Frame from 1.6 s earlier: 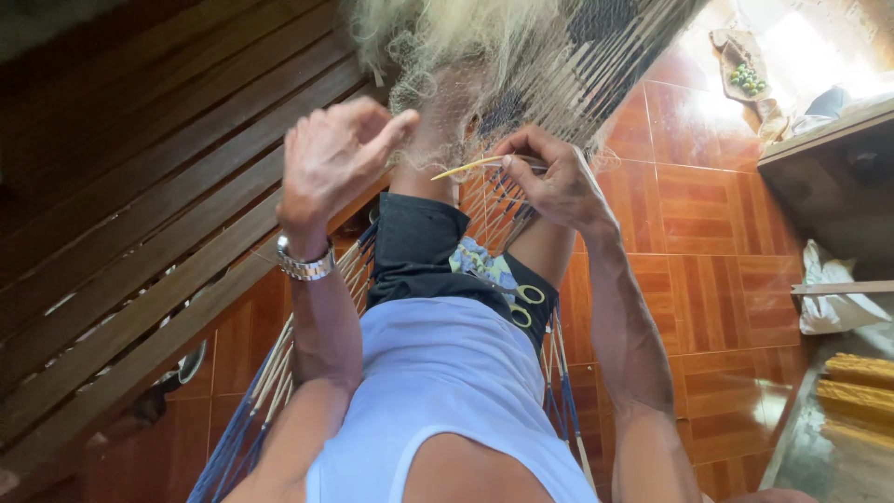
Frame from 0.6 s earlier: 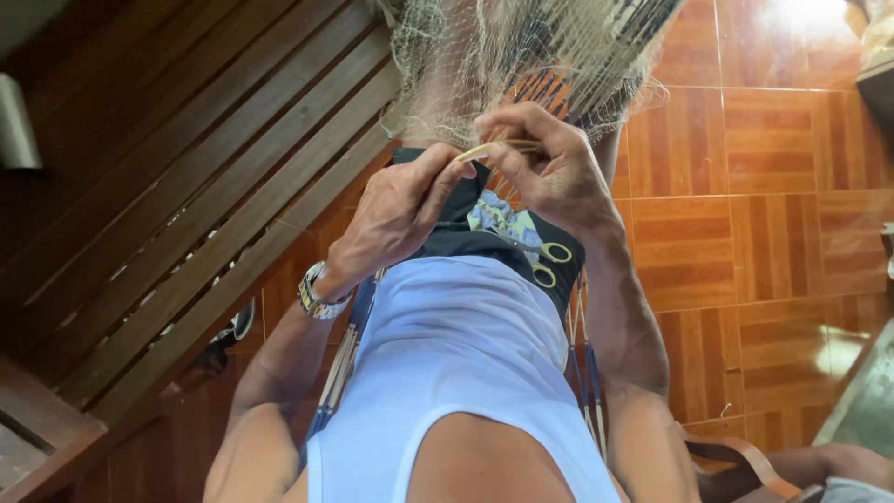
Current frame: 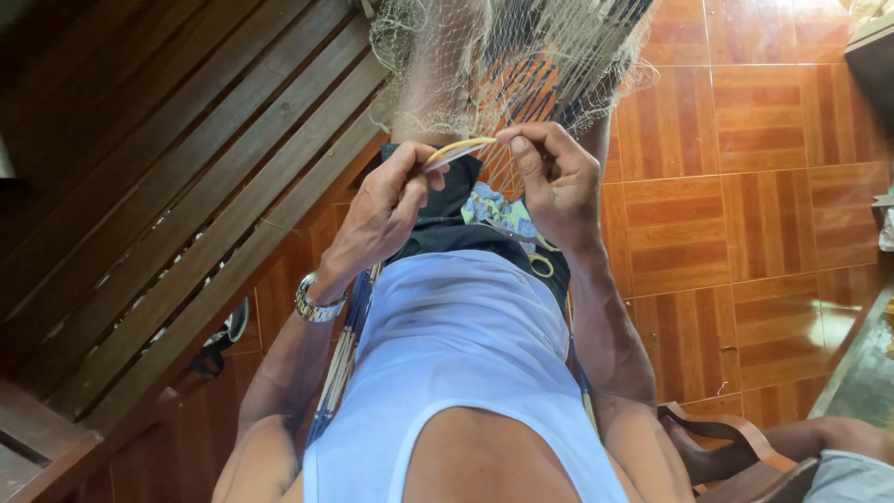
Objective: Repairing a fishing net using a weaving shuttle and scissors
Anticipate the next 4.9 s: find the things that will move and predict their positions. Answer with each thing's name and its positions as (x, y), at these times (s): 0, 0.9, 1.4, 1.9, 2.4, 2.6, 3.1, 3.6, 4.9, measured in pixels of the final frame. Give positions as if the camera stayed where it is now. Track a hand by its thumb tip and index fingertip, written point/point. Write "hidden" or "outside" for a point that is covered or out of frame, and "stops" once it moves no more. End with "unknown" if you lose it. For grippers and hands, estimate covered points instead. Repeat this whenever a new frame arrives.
yellow weaving shuttle: (458, 148) (443, 157) (415, 154) (412, 163) (410, 166) (412, 168) (406, 163) (409, 167) (432, 201)
left hand: (423, 174)/(445, 167) (493, 165)/(494, 152) (460, 140)/(468, 152) (451, 136)/(462, 147) (450, 140)/(461, 149) (453, 140)/(465, 150) (450, 146)/(461, 150) (449, 147)/(461, 153) (471, 180)/(475, 175)
right hand: (519, 137)/(499, 133) (473, 180)/(469, 176) (512, 184)/(491, 177) (528, 184)/(506, 178) (500, 194)/(508, 147) (465, 183)/(475, 146) (498, 186)/(500, 174) (511, 192)/(514, 187) (466, 178)/(465, 176)

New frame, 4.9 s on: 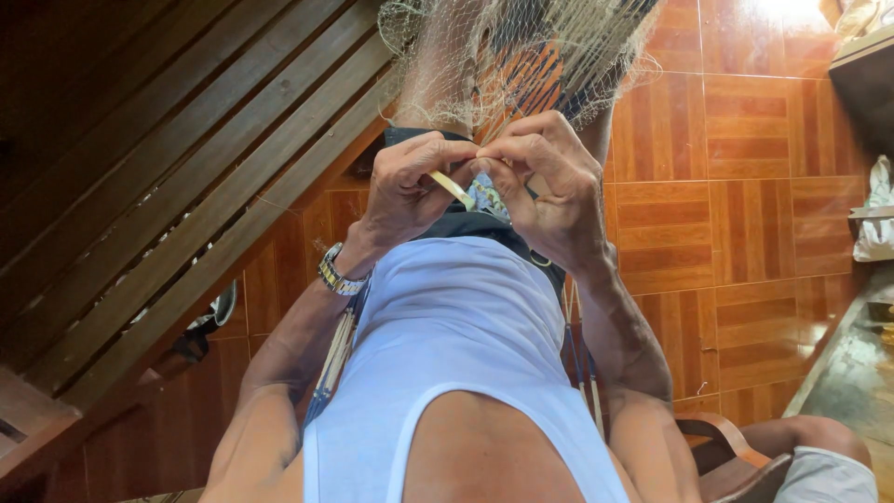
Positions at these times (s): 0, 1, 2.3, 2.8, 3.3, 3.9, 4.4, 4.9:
yellow weaving shuttle: (441, 180) (413, 157) (419, 175) (434, 188) (435, 207) (408, 172) (446, 198) (419, 183)
left hand: (481, 161)/(486, 156) (453, 148)/(456, 151) (462, 169)/(462, 173) (472, 173)/(480, 170) (465, 174)/(455, 176) (454, 165)/(451, 175) (466, 175)/(468, 169) (464, 175)/(465, 181)
right hand: (479, 156)/(478, 154) (461, 130)/(459, 131) (494, 160)/(483, 150) (473, 164)/(474, 160) (469, 167)/(473, 162) (462, 157)/(463, 155) (477, 158)/(478, 163) (492, 164)/(482, 157)

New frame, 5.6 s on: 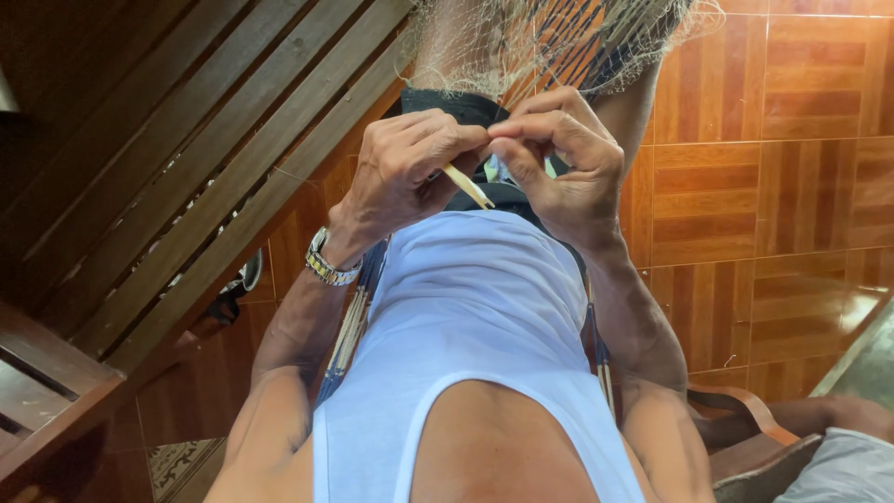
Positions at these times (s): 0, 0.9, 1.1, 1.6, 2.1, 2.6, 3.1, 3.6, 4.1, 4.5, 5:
yellow weaving shuttle: (457, 177) (441, 170) (439, 170) (447, 186) (443, 191) (482, 170) (521, 150) (517, 113) (468, 125) (478, 134) (461, 130)
left hand: (485, 147)/(480, 146) (479, 152)/(479, 119) (471, 144)/(480, 133) (480, 170)/(492, 171) (481, 179)/(492, 182) (500, 173)/(512, 147) (429, 83)/(454, 92) (494, 116)/(508, 101) (482, 139)/(498, 137) (471, 149)/(494, 161) (454, 128)/(476, 152)
right hand: (497, 137)/(497, 134) (515, 134)/(516, 139) (516, 116)/(516, 123) (555, 72)/(550, 80) (566, 77)/(560, 86) (523, 174)/(499, 157) (561, 156)/(560, 144) (533, 161)/(517, 139) (525, 173)/(531, 114) (501, 114)/(500, 64) (483, 124)/(486, 83)

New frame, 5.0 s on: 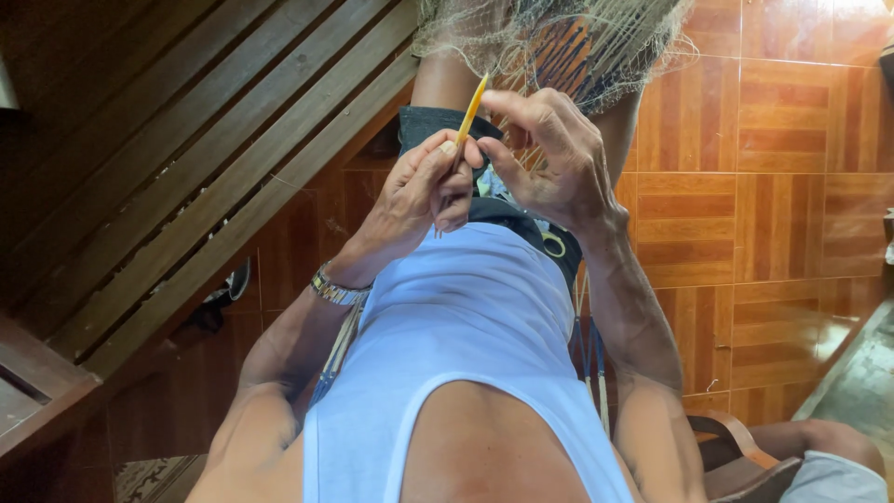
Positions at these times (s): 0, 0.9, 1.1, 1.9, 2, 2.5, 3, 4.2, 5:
yellow weaving shuttle: (460, 144) (462, 144) (413, 127) (555, 173) (545, 197) (564, 169) (560, 140) (556, 178) (553, 174)
pale mesh fishing net: (534, 45) (534, 45) (534, 45) (534, 45) (534, 45) (553, 18) (550, 32) (643, 32) (511, 36)
left hand: (454, 141)/(473, 165) (453, 150)/(473, 174) (404, 122)/(435, 126) (444, 85)/(475, 117) (454, 67)/(478, 102) (453, 61)/(463, 47) (479, 152)/(476, 157) (434, 75)/(415, 87) (425, 75)/(424, 93)
right hand: (481, 138)/(485, 100) (475, 127)/(477, 117) (487, 161)/(485, 156) (531, 201)/(522, 196) (525, 214)/(512, 215) (546, 176)/(512, 192) (511, 134)/(532, 166) (513, 187)/(536, 210) (502, 188)/(528, 217)

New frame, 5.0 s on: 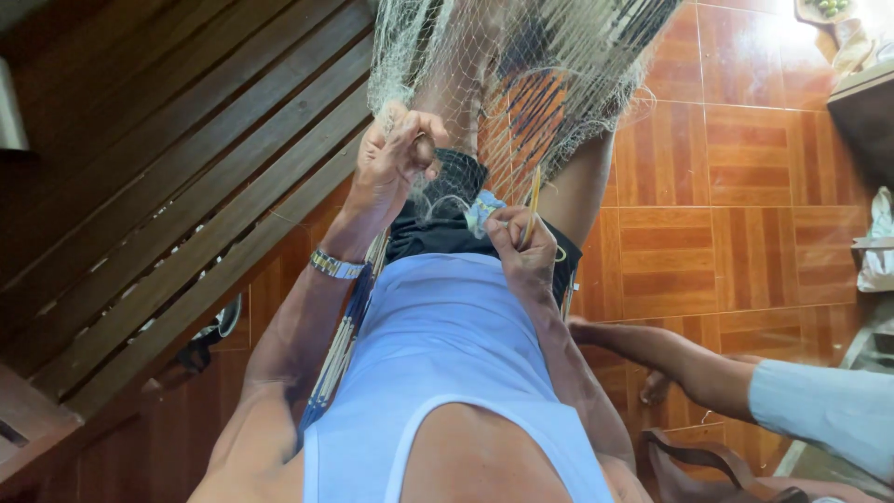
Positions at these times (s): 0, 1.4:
yellow weaving shuttle: (534, 207) (706, 188)
pale mesh fishing net: (482, 91) (446, 93)
right hand: (487, 220)/(512, 246) (689, 201)/(643, 232)

